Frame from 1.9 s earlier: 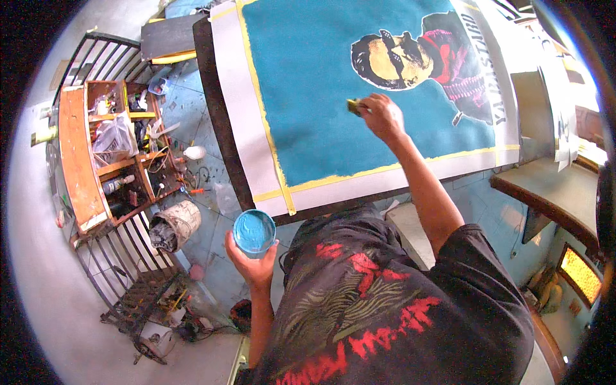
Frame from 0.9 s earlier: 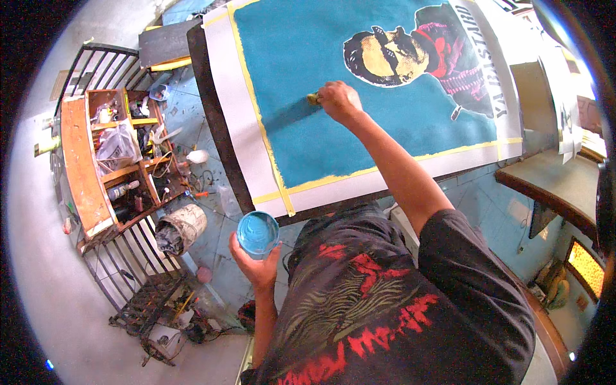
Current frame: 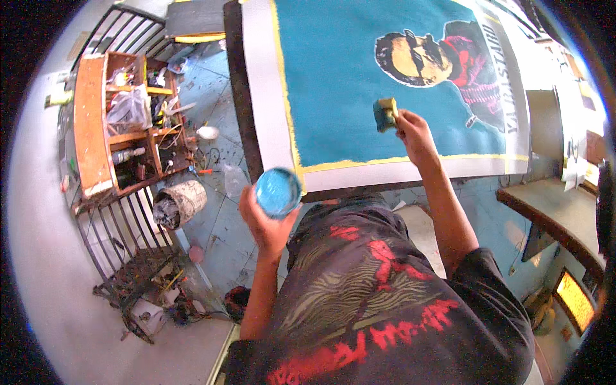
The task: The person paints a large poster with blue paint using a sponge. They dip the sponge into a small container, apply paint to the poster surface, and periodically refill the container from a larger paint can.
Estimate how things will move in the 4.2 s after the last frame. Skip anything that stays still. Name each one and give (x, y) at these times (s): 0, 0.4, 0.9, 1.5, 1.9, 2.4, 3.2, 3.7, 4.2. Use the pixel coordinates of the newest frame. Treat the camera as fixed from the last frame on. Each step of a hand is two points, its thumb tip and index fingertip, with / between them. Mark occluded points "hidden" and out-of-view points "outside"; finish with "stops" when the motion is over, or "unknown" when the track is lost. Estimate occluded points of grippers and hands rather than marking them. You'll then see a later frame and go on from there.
small cup of blue paint: (277, 193) (327, 146) (335, 154) (310, 166) (290, 189) (299, 196) (291, 197) (276, 197) (269, 204)
yellow paint sponge: (386, 114) (336, 139) (332, 153) (387, 138) (423, 121) (392, 102) (391, 104) (364, 93) (394, 99)
left hand: (297, 206)/(254, 187) (341, 168)/(302, 134) (344, 177)/(315, 140) (321, 185)/(286, 156) (304, 205)/(268, 179) (316, 211)/(276, 188) (309, 211)/(266, 191) (295, 212)/(252, 192) (287, 215)/(245, 198)
right hand: (393, 116)/(385, 118) (352, 145)/(353, 136) (348, 161)/(344, 149) (392, 141)/(382, 137) (427, 124)/(429, 121) (398, 105)/(399, 105) (395, 109)/(397, 108) (372, 92)/(372, 89) (398, 103)/(399, 102)

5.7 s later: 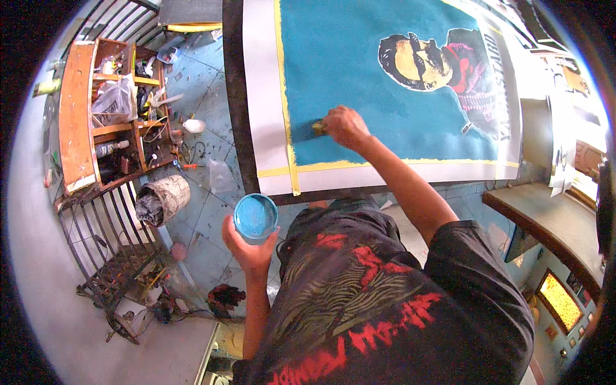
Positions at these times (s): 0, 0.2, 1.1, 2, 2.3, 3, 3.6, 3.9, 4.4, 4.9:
small cup of blue paint: (256, 218) (253, 218) (247, 208) (251, 201) (254, 205) (258, 209) (263, 196) (264, 201) (267, 202) (274, 203)
yellow paint sponge: (320, 127) (308, 125) (322, 126) (327, 113) (367, 88) (335, 72) (310, 76) (309, 80) (397, 92) (367, 80)
left hand: (274, 231)/(230, 217) (273, 229)/(229, 216) (266, 221)/(222, 207) (271, 214)/(227, 195) (271, 220)/(229, 201) (278, 222)/(233, 206) (282, 212)/(235, 189) (285, 216)/(238, 196) (287, 216)/(243, 198) (295, 215)/(249, 197)
right hand: (329, 126)/(331, 127) (319, 124)/(321, 126) (331, 122)/(333, 124) (341, 115)/(342, 115) (374, 86)/(376, 88) (345, 77)/(345, 77) (320, 80)/(321, 80) (315, 75)/(317, 76) (402, 94)/(404, 91) (377, 83)/(376, 83)

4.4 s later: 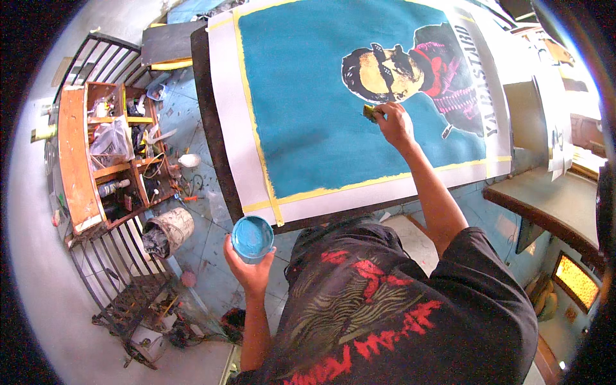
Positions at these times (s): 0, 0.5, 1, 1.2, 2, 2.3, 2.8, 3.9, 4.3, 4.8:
small cup of blue paint: (252, 239) (258, 239) (264, 240) (266, 239) (251, 236) (252, 231) (296, 209) (335, 191) (333, 198) (373, 179)
yellow paint sponge: (370, 113) (340, 105) (328, 125) (328, 134) (360, 130) (382, 116) (412, 109) (342, 184) (368, 181) (376, 158)
left hand: (272, 250)/(230, 236) (278, 249)/(234, 235) (285, 251)/(239, 240) (287, 249)/(242, 238) (270, 247)/(228, 231) (271, 244)/(229, 225) (311, 227)/(272, 201) (343, 210)/(316, 176) (346, 222)/(308, 181) (380, 200)/(361, 158)
right hand: (375, 114)/(377, 110) (350, 106)/(349, 106) (330, 125)/(338, 123) (338, 134)/(338, 135) (369, 131)/(369, 129) (386, 121)/(387, 119) (416, 113)/(412, 113) (360, 189)/(360, 180) (373, 190)/(364, 183) (384, 166)/(384, 157)

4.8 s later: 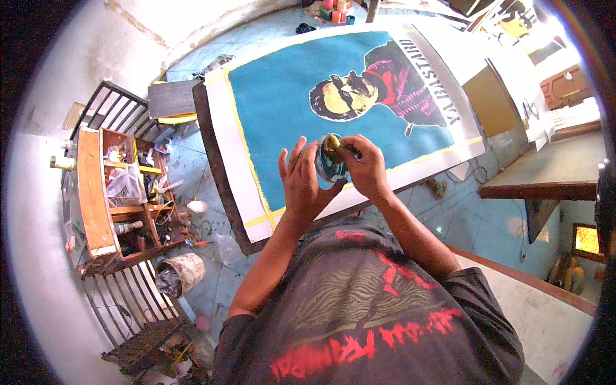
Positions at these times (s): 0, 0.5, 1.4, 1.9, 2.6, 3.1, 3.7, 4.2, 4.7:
small cup of blue paint: (331, 159) (343, 149) (311, 202) (307, 207) (296, 216) (276, 217) (274, 229) (273, 228) (270, 235)
yellow paint sponge: (332, 146) (373, 146) (375, 125) (378, 128) (364, 143) (351, 136) (363, 129) (355, 132) (340, 136)
left hand: (344, 177)/(316, 143) (353, 172)/(327, 133) (324, 219)/(291, 192) (322, 221)/(286, 200) (312, 230)/(276, 209) (293, 231)/(255, 209) (292, 241)/(253, 222) (289, 240)/(251, 222) (287, 245)/(248, 229)
right hand: (340, 150)/(339, 145) (378, 148)/(375, 142) (379, 123)/(379, 124) (380, 124)/(380, 126) (373, 144)/(369, 142) (358, 137)/(356, 136) (367, 129)/(364, 128) (360, 132)/(359, 131) (348, 133)/(346, 132)

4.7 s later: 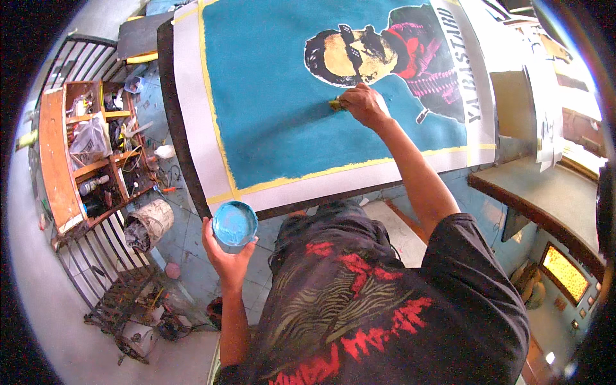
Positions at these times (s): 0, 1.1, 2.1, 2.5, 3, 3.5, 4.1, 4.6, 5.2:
small cup of blue paint: (234, 225) (219, 237) (215, 236) (216, 235) (219, 235) (221, 234) (226, 232) stops
yellow paint sponge: (336, 104) (301, 115) (289, 131) (293, 136) (308, 128) (312, 125) (341, 115) (347, 117) (356, 115)
left hand: (253, 238)/(210, 218) (238, 249)/(198, 235) (233, 247)/(192, 232) (234, 246)/(193, 231) (236, 246)/(196, 230) (238, 247)/(197, 230) (244, 245)/(202, 227) stops
right hand: (347, 103)/(345, 100) (310, 113)/(309, 112) (298, 136)/(299, 137) (301, 138)/(300, 134) (317, 128)/(316, 127) (325, 128)/(322, 128) (351, 118)/(352, 119) (354, 121)/(354, 119) (360, 119)/(360, 116)

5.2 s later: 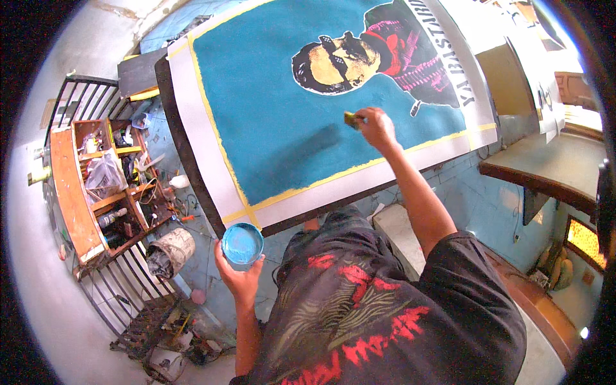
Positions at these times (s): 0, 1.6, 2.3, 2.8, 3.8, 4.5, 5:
small cup of blue paint: (242, 244) (238, 250) (233, 254) (241, 236) (272, 222) (235, 241) (155, 263)
yellow paint sponge: (351, 119) (310, 146) (307, 150) (347, 123) (361, 123) (431, 122) (400, 145)
left hand: (261, 257)/(219, 243) (256, 260)/(215, 246) (253, 264)/(213, 251) (259, 248)/(217, 230) (293, 234)/(246, 217) (257, 253)/(210, 232) (171, 272)/(136, 262)
right hand: (356, 123)/(355, 120) (319, 144)/(320, 146) (316, 151)/(316, 151) (356, 125)/(355, 127) (371, 126)/(368, 126) (438, 125)/(432, 120) (406, 150)/(408, 146)

